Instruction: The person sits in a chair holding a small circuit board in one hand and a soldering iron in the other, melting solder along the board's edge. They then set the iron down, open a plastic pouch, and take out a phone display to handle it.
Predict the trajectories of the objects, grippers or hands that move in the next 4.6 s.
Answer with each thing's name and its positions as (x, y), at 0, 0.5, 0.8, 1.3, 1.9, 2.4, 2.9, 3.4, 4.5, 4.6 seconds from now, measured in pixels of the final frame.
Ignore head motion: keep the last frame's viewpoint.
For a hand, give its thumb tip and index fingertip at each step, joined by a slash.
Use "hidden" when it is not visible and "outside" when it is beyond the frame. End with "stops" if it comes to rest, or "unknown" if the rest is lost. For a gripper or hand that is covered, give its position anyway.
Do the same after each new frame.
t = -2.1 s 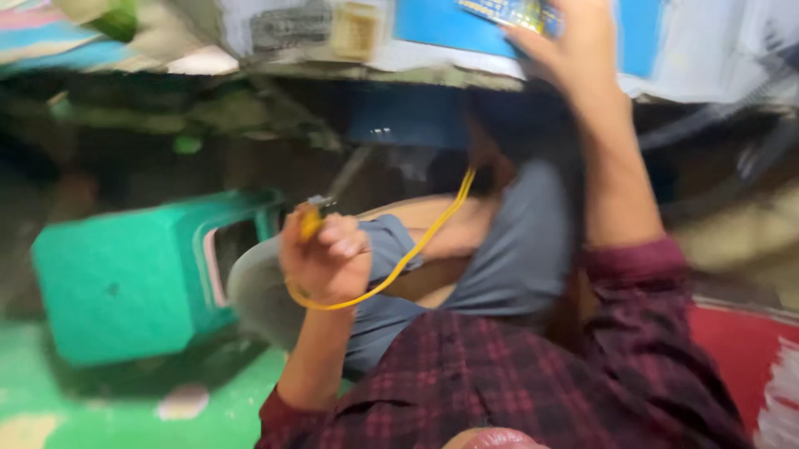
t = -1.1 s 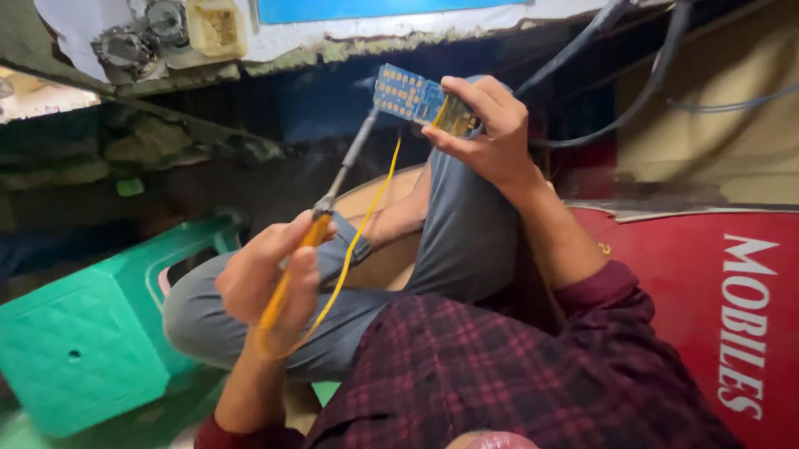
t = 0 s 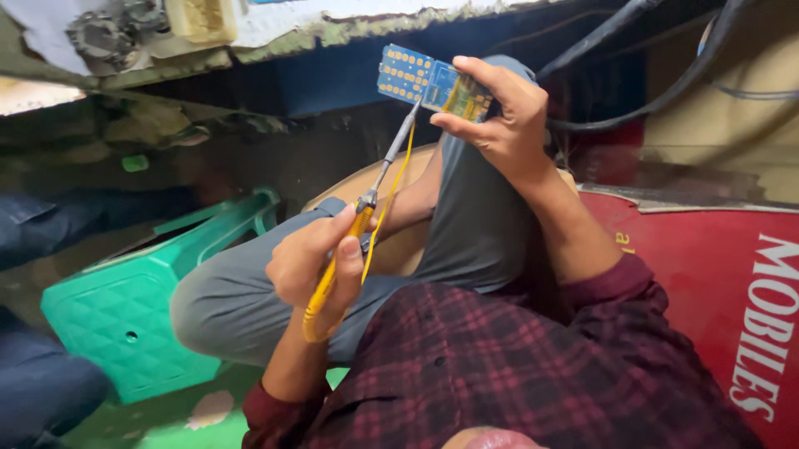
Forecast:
yellow soldering iron: (366, 207) (354, 208) (362, 204) (361, 207) (400, 194) (402, 191) (406, 191) (405, 188) (393, 226) (392, 233)
blue phone circuit board: (433, 85) (449, 61) (441, 65) (446, 66) (442, 74) (447, 74) (445, 76) (443, 78) (441, 99) (441, 107)
left hand: (349, 231)/(346, 207) (342, 236)/(337, 207) (348, 233)/(344, 205) (348, 233)/(342, 210) (388, 216)/(386, 196) (394, 214)/(389, 193) (395, 214)/(391, 194) (393, 213)/(390, 191) (380, 250)/(380, 228) (380, 257)/(379, 236)
right hand: (432, 121)/(463, 60) (452, 93)/(473, 31) (455, 103)/(468, 40) (458, 105)/(474, 36) (457, 117)/(472, 53) (459, 116)/(476, 51) (459, 119)/(474, 56) (456, 120)/(469, 59) (455, 140)/(470, 83) (455, 147)/(468, 89)

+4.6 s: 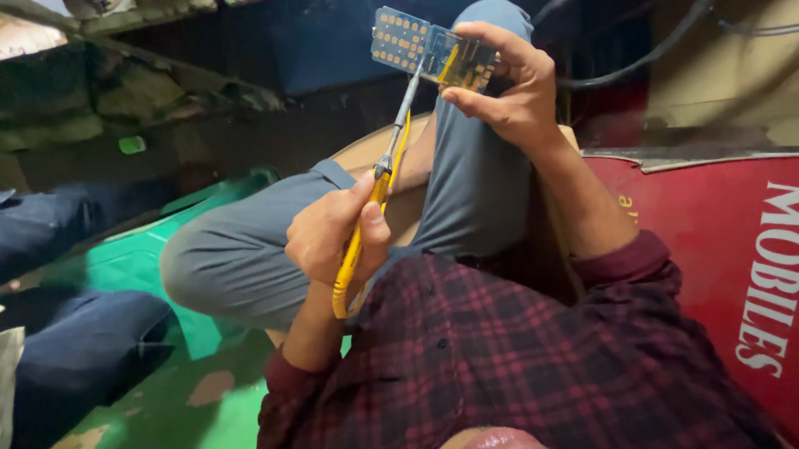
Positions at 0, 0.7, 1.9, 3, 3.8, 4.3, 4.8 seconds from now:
yellow soldering iron: (382, 171) (349, 104) (354, 36) (350, 43) (355, 69) (347, 48) (344, 39)
blue phone circuit board: (433, 52) outside outside outside outside stops
left hand: (370, 196)/(368, 173) (335, 136)/(330, 107) (351, 78)/(342, 40) (341, 81)/(338, 53) (352, 111)/(349, 78) (341, 89)/(333, 54) (342, 80)/(335, 43)
right hand: (448, 96)/(461, 31) (443, 19)/outside (434, 13)/outside (442, 20)/outside (437, 13)/outside stops

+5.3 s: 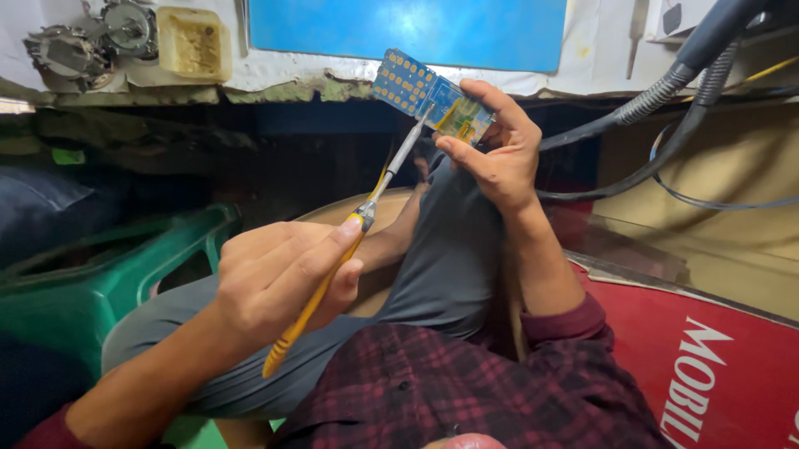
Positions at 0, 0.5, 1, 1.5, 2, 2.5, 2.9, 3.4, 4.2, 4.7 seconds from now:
yellow soldering iron: (362, 218) (362, 211) (371, 202) (370, 203) (370, 199) (372, 193) (368, 204) (367, 205) (366, 206) (366, 218)
left hand: (354, 250)/(352, 223) (353, 247)/(352, 216) (364, 238)/(363, 208) (361, 240)/(360, 211) (356, 235)/(357, 205) (364, 225)/(358, 199) (357, 241)/(356, 210) (360, 242)/(361, 211) (359, 240)/(357, 212) (356, 251)/(358, 220)
right hand: (442, 142)/(465, 83) (441, 143)/(465, 83) (436, 145)/(459, 86) (435, 145)/(457, 89) (436, 144)/(455, 86) (437, 137)/(457, 77) (435, 147)/(452, 88) (433, 145)/(449, 89) (431, 144)/(449, 86) (432, 151)/(450, 94)

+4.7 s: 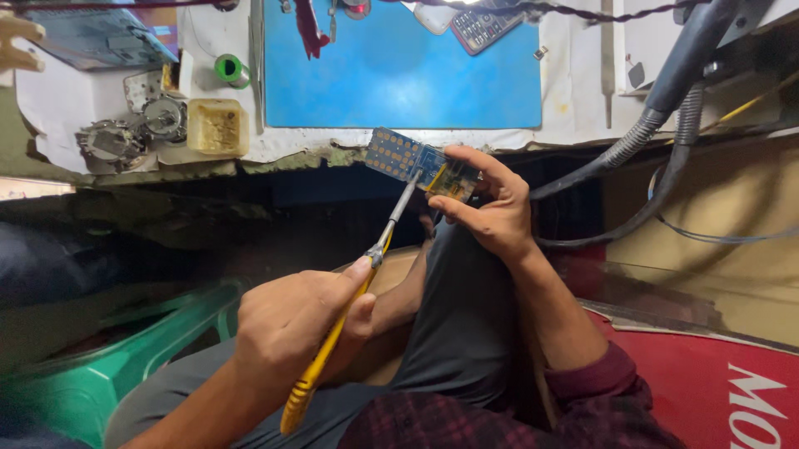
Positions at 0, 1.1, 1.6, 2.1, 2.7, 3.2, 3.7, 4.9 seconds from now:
yellow soldering iron: (373, 259) (376, 259) (374, 259) (371, 261) (373, 261) (373, 258) (373, 261) (384, 275)
left hand: (366, 294)/(366, 261) (368, 294)/(365, 263) (368, 295)/(365, 264) (364, 296)/(362, 265) (364, 295)/(364, 264) (364, 295)/(364, 263) (366, 296)/(364, 262) (385, 311)/(376, 281)

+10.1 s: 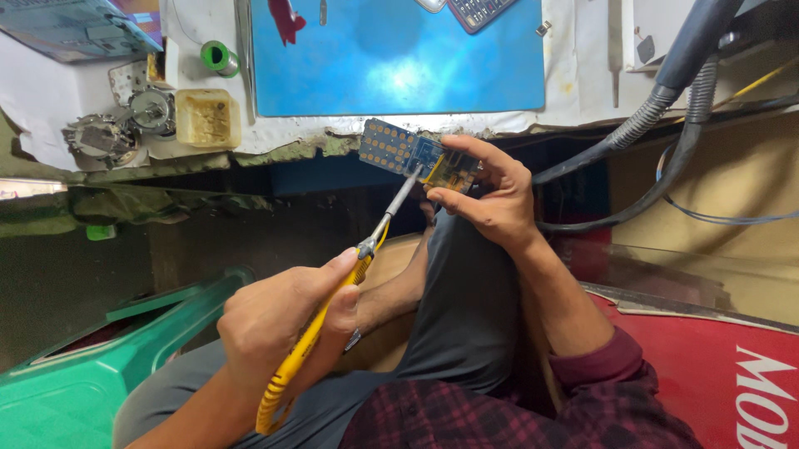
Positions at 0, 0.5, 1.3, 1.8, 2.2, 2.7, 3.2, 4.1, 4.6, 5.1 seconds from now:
yellow soldering iron: (366, 251) (367, 252) (364, 249) (361, 249) (360, 249) (364, 252) (364, 252) (363, 253) (208, 173) (124, 131)
blue phone circuit board: (419, 156) (420, 155) (420, 153) (420, 154) (419, 154) (420, 154) (418, 155) (420, 154) (432, 140) (436, 139)
left hand: (348, 282)/(347, 250) (352, 284)/(351, 252) (350, 283)/(349, 250) (348, 283)/(347, 252) (349, 284)/(346, 252) (350, 284)/(348, 252) (350, 285)/(346, 253) (348, 287)/(344, 254) (201, 202)/(191, 173) (107, 153)/(104, 130)
right hand: (433, 195)/(443, 140) (434, 194)/(444, 139) (433, 193)/(444, 139) (434, 194)/(445, 138) (433, 194)/(445, 138) (433, 194)/(444, 140) (433, 194)/(445, 138) (434, 193)/(446, 139) (440, 179)/(459, 125) (444, 177)/(461, 124)

